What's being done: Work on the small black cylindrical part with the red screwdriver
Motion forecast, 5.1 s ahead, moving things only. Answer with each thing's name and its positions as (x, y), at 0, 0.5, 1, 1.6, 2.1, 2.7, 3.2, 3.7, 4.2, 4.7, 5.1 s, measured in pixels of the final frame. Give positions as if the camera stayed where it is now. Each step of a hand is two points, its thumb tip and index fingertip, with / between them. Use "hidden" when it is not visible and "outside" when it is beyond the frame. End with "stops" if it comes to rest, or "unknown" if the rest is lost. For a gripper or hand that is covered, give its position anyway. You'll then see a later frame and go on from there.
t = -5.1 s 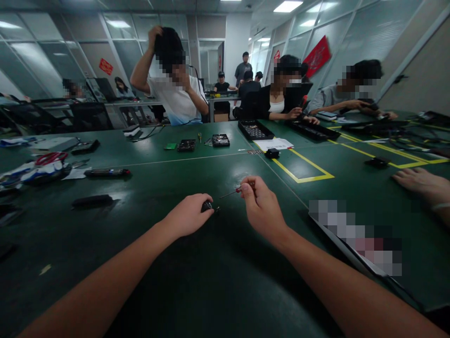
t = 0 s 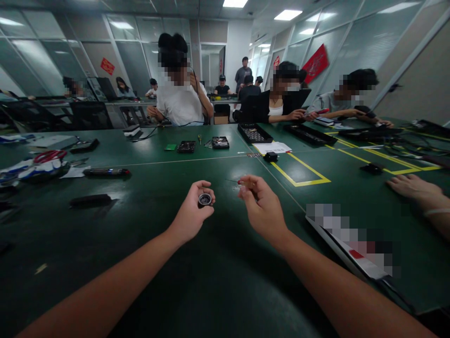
red-handled screwdriver: (240, 183) (245, 194) (238, 195) (231, 199) (232, 199) (234, 196) (236, 194) (233, 200) (236, 194) (236, 194) (233, 199)
small black cylindrical part: (205, 200) (213, 208) (213, 208) (211, 206) (209, 205) stops
left hand: (213, 207)/(210, 189) (221, 215)/(221, 203) (221, 215)/(221, 202) (218, 211)/(219, 198) (215, 210)/(216, 197) stops
right hand: (241, 187)/(239, 180) (250, 184)/(246, 187) (242, 189)/(239, 191) (233, 202)/(229, 199) (238, 194)/(231, 196) (242, 190)/(237, 191) (245, 184)/(240, 189) (241, 188)/(235, 196) (245, 184)/(241, 191) (245, 186)/(241, 191) (241, 186)/(235, 193)

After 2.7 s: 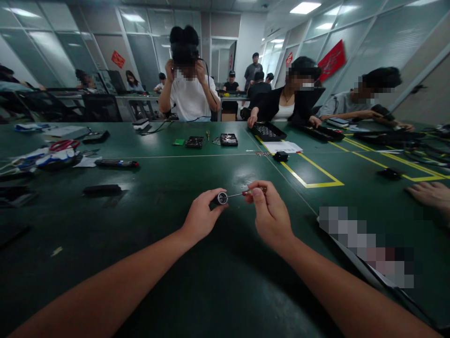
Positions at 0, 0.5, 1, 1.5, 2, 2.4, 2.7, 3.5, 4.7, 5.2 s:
right hand: (254, 187)/(248, 188) (257, 182)/(251, 187) (254, 186)/(246, 194) (256, 182)/(252, 189) (257, 183)/(252, 189) (254, 184)/(246, 190) (252, 187)/(246, 189) (253, 182)/(249, 186) (249, 188)/(241, 195) (250, 188)/(243, 189)

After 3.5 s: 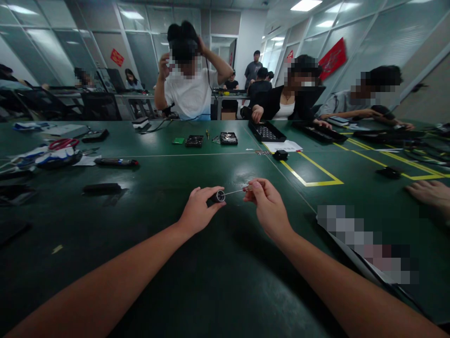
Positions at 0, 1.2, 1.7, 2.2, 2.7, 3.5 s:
red-handled screwdriver: (245, 189) (242, 196) (242, 195) (242, 193) (249, 189) (254, 184)
small black cylindrical part: (217, 197) (217, 199) (216, 200) (216, 199) (217, 195) (230, 214)
left hand: (222, 203)/(224, 190) (222, 204)/(224, 193) (221, 204)/(223, 193) (222, 205)/(224, 193) (220, 200)/(224, 190) (230, 216)/(239, 207)
right hand: (252, 180)/(248, 184) (249, 187)/(241, 193) (249, 186)/(243, 188) (249, 187)/(243, 188) (254, 179)/(251, 188) (264, 176)/(259, 181)

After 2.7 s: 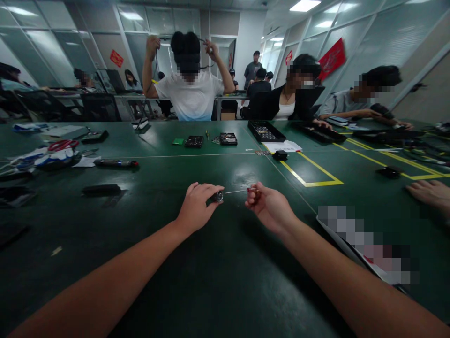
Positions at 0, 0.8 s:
small black cylindrical part: (217, 196) (230, 215)
left hand: (219, 201)/(224, 191) (230, 217)/(239, 208)
right hand: (254, 179)/(251, 188) (264, 177)/(259, 182)

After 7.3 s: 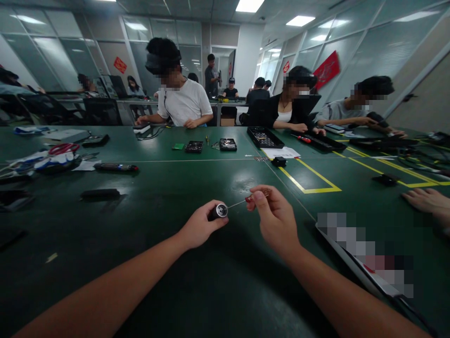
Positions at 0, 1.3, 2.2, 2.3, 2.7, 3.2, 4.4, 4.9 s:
red-handled screwdriver: (248, 199) (243, 206) (243, 202) (243, 203) (246, 200) (244, 199) (238, 205) (239, 205)
left hand: (229, 220)/(227, 213) (228, 221)/(227, 214) (226, 216)/(225, 209) (226, 217)/(225, 209) (225, 216)/(226, 208) (222, 213)/(223, 204) stops
right hand: (254, 191)/(250, 193) (251, 197)/(241, 202) (250, 194)/(244, 199) (250, 194)/(244, 199) (253, 191)/(248, 196) (251, 190)/(247, 195) (243, 201)/(239, 204) (245, 199)/(239, 203)

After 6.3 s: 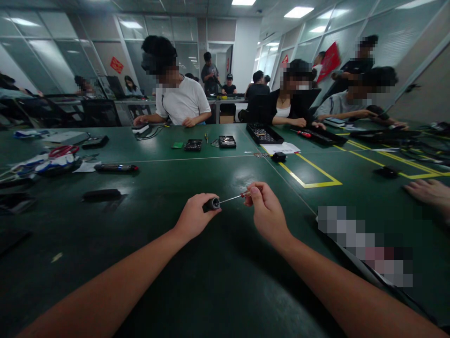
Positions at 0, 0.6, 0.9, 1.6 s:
small black cylindrical part: (212, 204) (209, 203) (208, 201) (209, 221)
left hand: (218, 210)/(219, 200) (215, 207)/(216, 198) (215, 204)/(215, 193) (215, 231)/(215, 222)

